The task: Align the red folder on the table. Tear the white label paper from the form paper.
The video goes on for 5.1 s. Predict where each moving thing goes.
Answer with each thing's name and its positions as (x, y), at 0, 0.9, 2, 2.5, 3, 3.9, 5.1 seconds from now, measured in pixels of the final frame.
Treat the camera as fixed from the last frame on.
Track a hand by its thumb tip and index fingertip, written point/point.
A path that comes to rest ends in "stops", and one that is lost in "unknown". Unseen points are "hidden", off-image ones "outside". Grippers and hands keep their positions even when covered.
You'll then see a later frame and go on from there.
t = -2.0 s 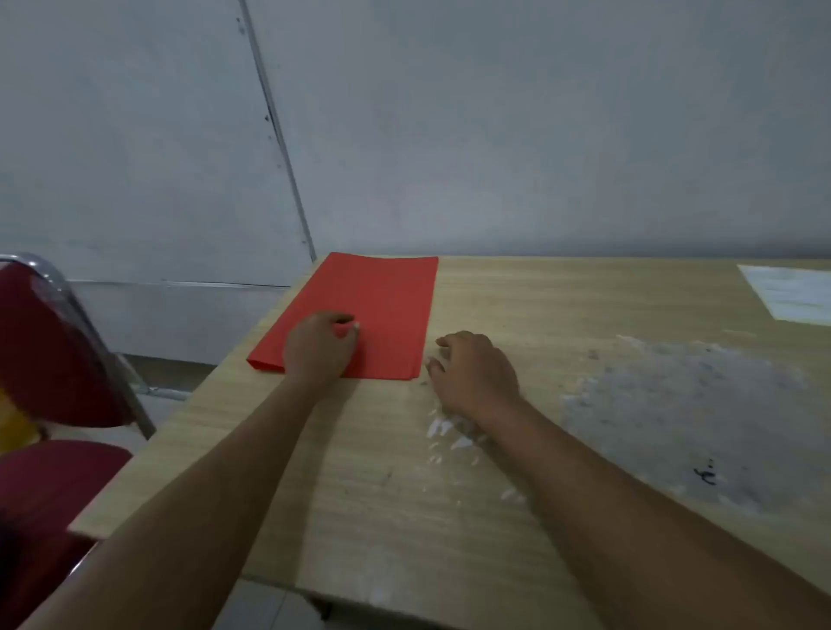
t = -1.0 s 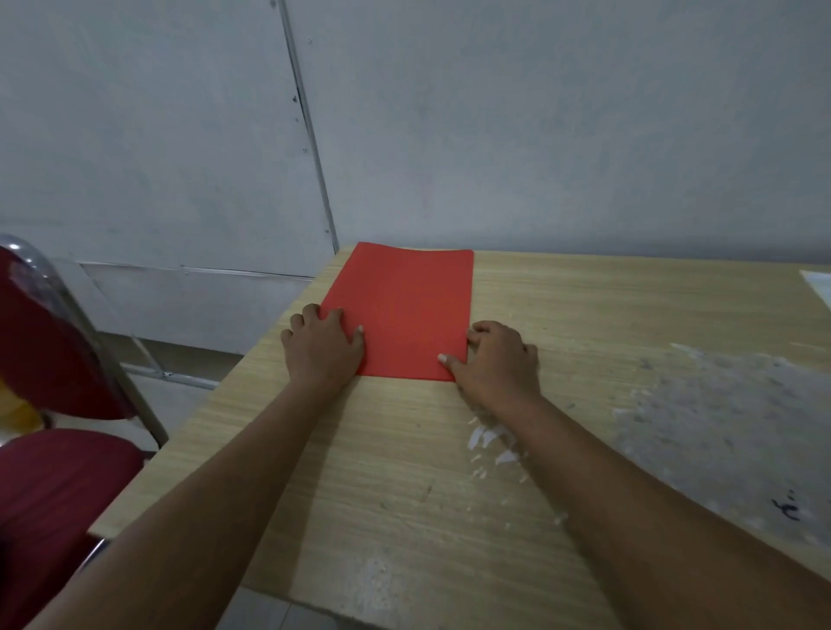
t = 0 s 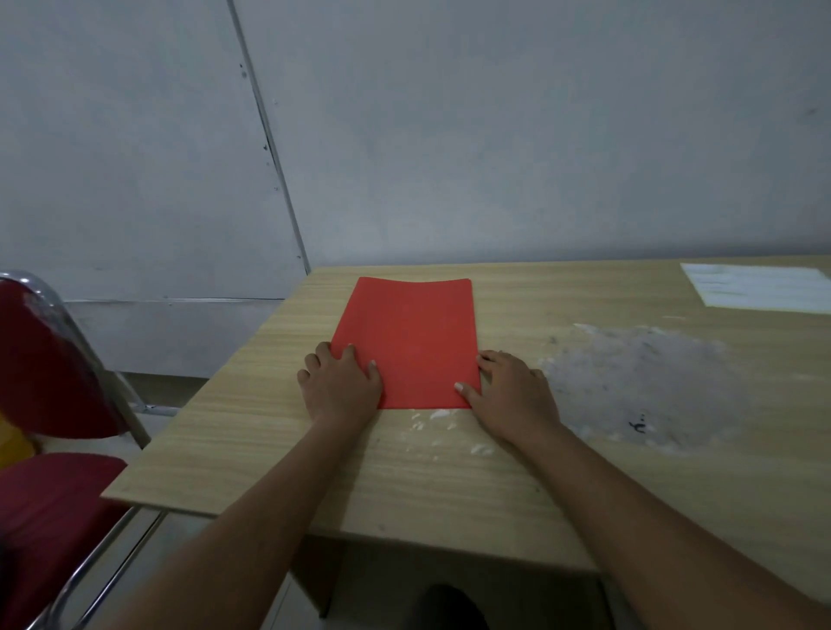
red folder: (408, 339) (461, 360) (465, 361) (455, 361) stops
sheet of white labels with yellow backing: (763, 287) (763, 287) (763, 287) (763, 287) (763, 287) (739, 304) (668, 342)
left hand: (370, 363)/(348, 355) (424, 388)/(396, 375) (434, 394)/(403, 378) (471, 373)/(437, 351) (686, 359)/(649, 330) (717, 302)/(691, 288) (653, 364)/(618, 334)
right hand: (457, 381)/(481, 353) (526, 416)/(547, 381) (544, 419)/(562, 388) (598, 395)/(604, 366) (715, 349)/(735, 328) (774, 311)/(800, 297) (728, 379)/(736, 350)

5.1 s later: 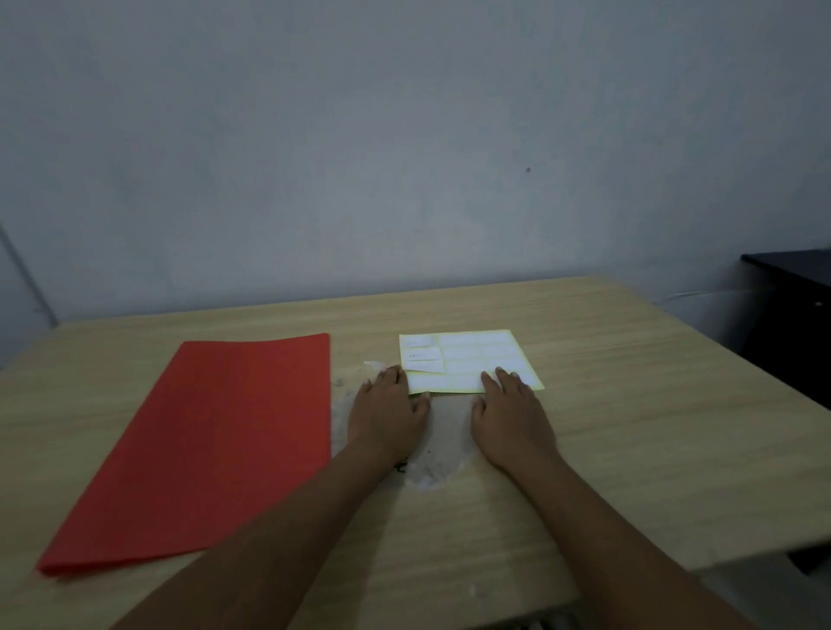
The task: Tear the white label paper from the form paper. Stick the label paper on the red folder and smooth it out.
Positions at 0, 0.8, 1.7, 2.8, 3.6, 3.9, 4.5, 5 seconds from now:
sheet of white labels with yellow backing: (466, 360) (435, 385) (442, 382) (441, 383) (450, 389) stops
small white label: (423, 365) (423, 365) (394, 392) (419, 373) (352, 341) (324, 344) (304, 346) (304, 347)
left hand: (423, 394)/(398, 368) (393, 412)/(364, 412) (388, 419)/(363, 401) (391, 419)/(366, 395) (322, 333)/(331, 358) (300, 335)/(301, 341) (278, 345)/(279, 337) (276, 348)/(279, 340)
right hand: (479, 400)/(487, 371) (454, 426)/(460, 393) (378, 403)/(382, 390) (410, 371)/(414, 375) (344, 345)/(354, 347) (296, 344)/(308, 336) (307, 341)/(309, 325) (308, 347)/(307, 328)

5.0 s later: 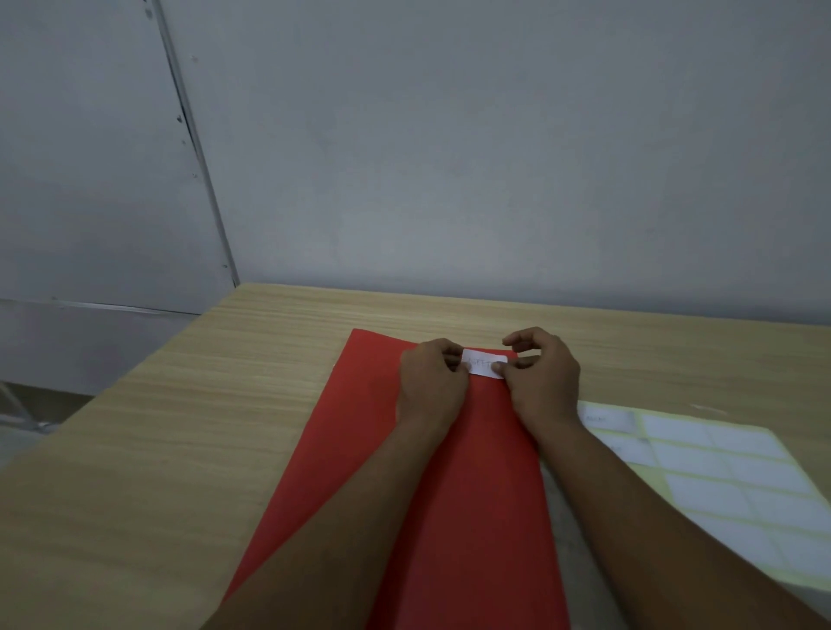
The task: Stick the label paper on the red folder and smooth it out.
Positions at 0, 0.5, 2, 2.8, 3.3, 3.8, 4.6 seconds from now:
left hand: (460, 363)/(463, 352) (461, 354)/(463, 355) (460, 358)/(459, 360) (457, 362)/(462, 352) (476, 364)/(478, 357) (469, 362)/(470, 360) (455, 371)/(466, 375)
right hand: (498, 369)/(504, 346) (501, 371)/(502, 354) (496, 369)/(504, 356) (499, 370)/(503, 358) (474, 366)/(492, 376) (482, 362)/(503, 365) (493, 372)/(507, 371)

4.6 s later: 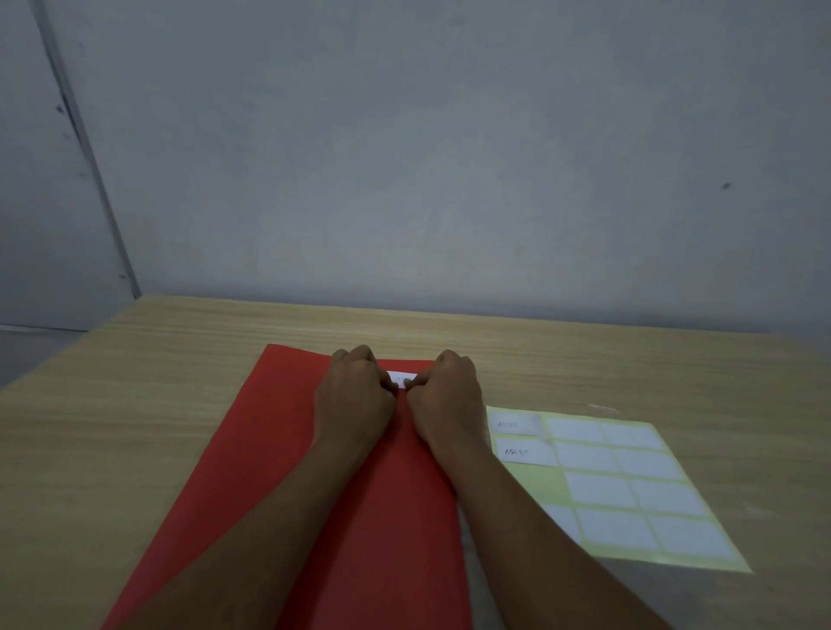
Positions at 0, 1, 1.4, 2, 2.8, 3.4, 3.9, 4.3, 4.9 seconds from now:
left hand: (374, 383)/(386, 387) (379, 385)/(392, 384) (377, 384)/(388, 383) (378, 376)/(377, 379) (378, 382)/(387, 385) (371, 375)/(377, 369) (378, 376)/(388, 367) (373, 371)/(369, 380) (380, 388)/(399, 387)
right hand: (412, 382)/(425, 381) (418, 385)/(424, 407) (430, 394)/(426, 401) (434, 392)/(425, 379) (427, 392)/(420, 402) (436, 396)/(430, 384) (435, 394)/(420, 374) (437, 397)/(428, 385) (424, 393)/(420, 397)

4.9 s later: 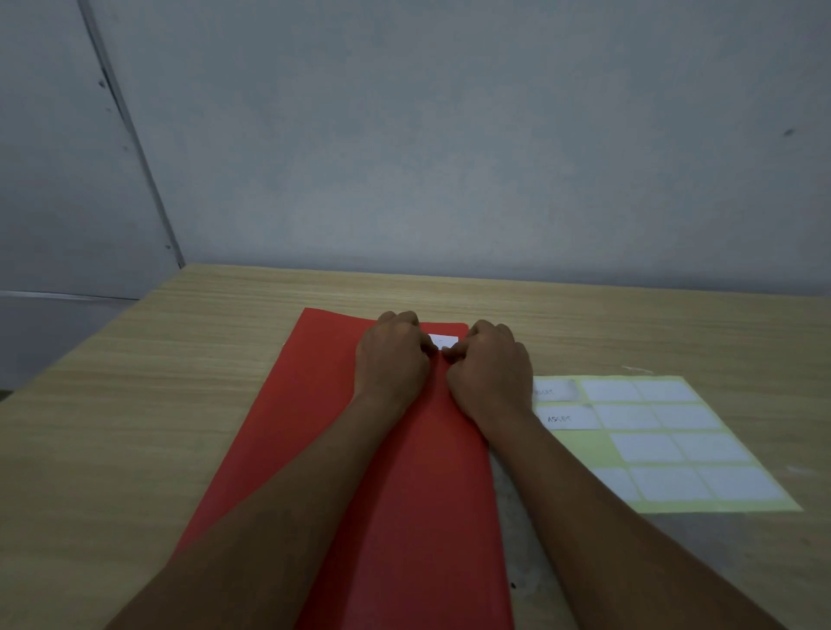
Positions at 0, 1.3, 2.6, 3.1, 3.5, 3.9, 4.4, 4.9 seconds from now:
left hand: (413, 349)/(431, 348) (429, 368)/(423, 368) (424, 369)/(411, 365) (419, 368)/(410, 368) (422, 374)/(414, 370) (421, 379)/(412, 363) (418, 385)/(409, 368) (417, 389)/(408, 372)
right hand: (456, 353)/(451, 357) (461, 378)/(458, 351) (459, 378)/(464, 344) (457, 379)/(465, 346) (455, 387)/(461, 355) (457, 397)/(461, 364) (457, 407)/(460, 376) (461, 412)/(465, 378)

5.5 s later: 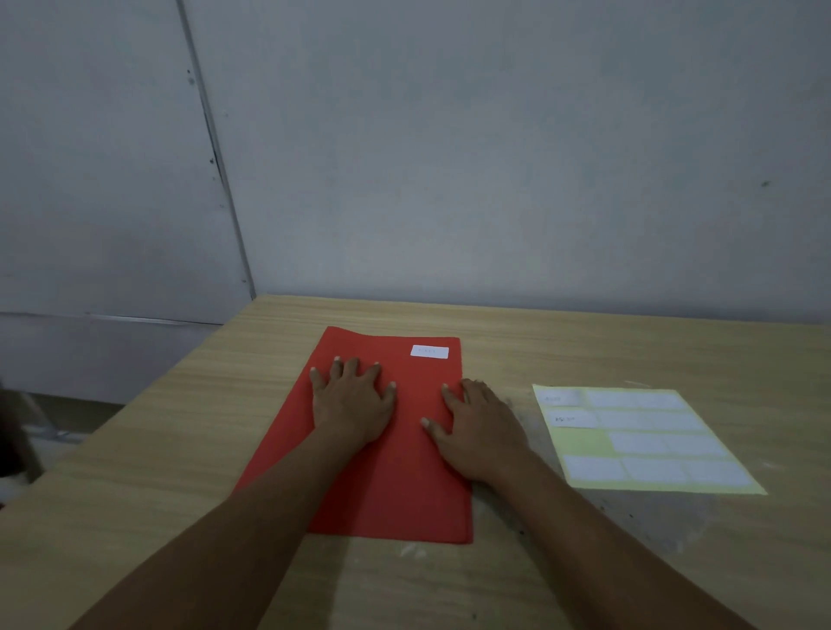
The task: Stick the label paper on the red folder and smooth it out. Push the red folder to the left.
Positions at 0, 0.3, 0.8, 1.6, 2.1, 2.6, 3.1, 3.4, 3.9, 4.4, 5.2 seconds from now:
red folder: (377, 423) (326, 404) (301, 376) (294, 364) (294, 363) (285, 356) stops
sheet of white labels with yellow backing: (632, 434) (632, 434) (632, 434) (632, 434) (632, 434) (632, 434) (632, 434) (606, 424) (604, 419) (618, 400) (633, 363)
left hand: (390, 382)/(374, 360) (339, 365)/(322, 350) (268, 341)/(248, 335) (261, 337)/(245, 330) (262, 333)/(244, 328) (366, 353)/(358, 330) (531, 441)/(517, 411) (596, 453)/(565, 409) (606, 453)/(567, 410) (621, 425)/(587, 389) (636, 374)/(607, 348)
right hand: (421, 415)/(444, 380) (367, 399)/(394, 363) (335, 364)/(366, 343) (323, 355)/(356, 334) (323, 354)/(352, 334) (395, 356)/(396, 340) (576, 406)/(572, 384) (674, 449)/(673, 412) (690, 471)/(680, 434) (699, 439)/(694, 411) (701, 385)/(696, 364)

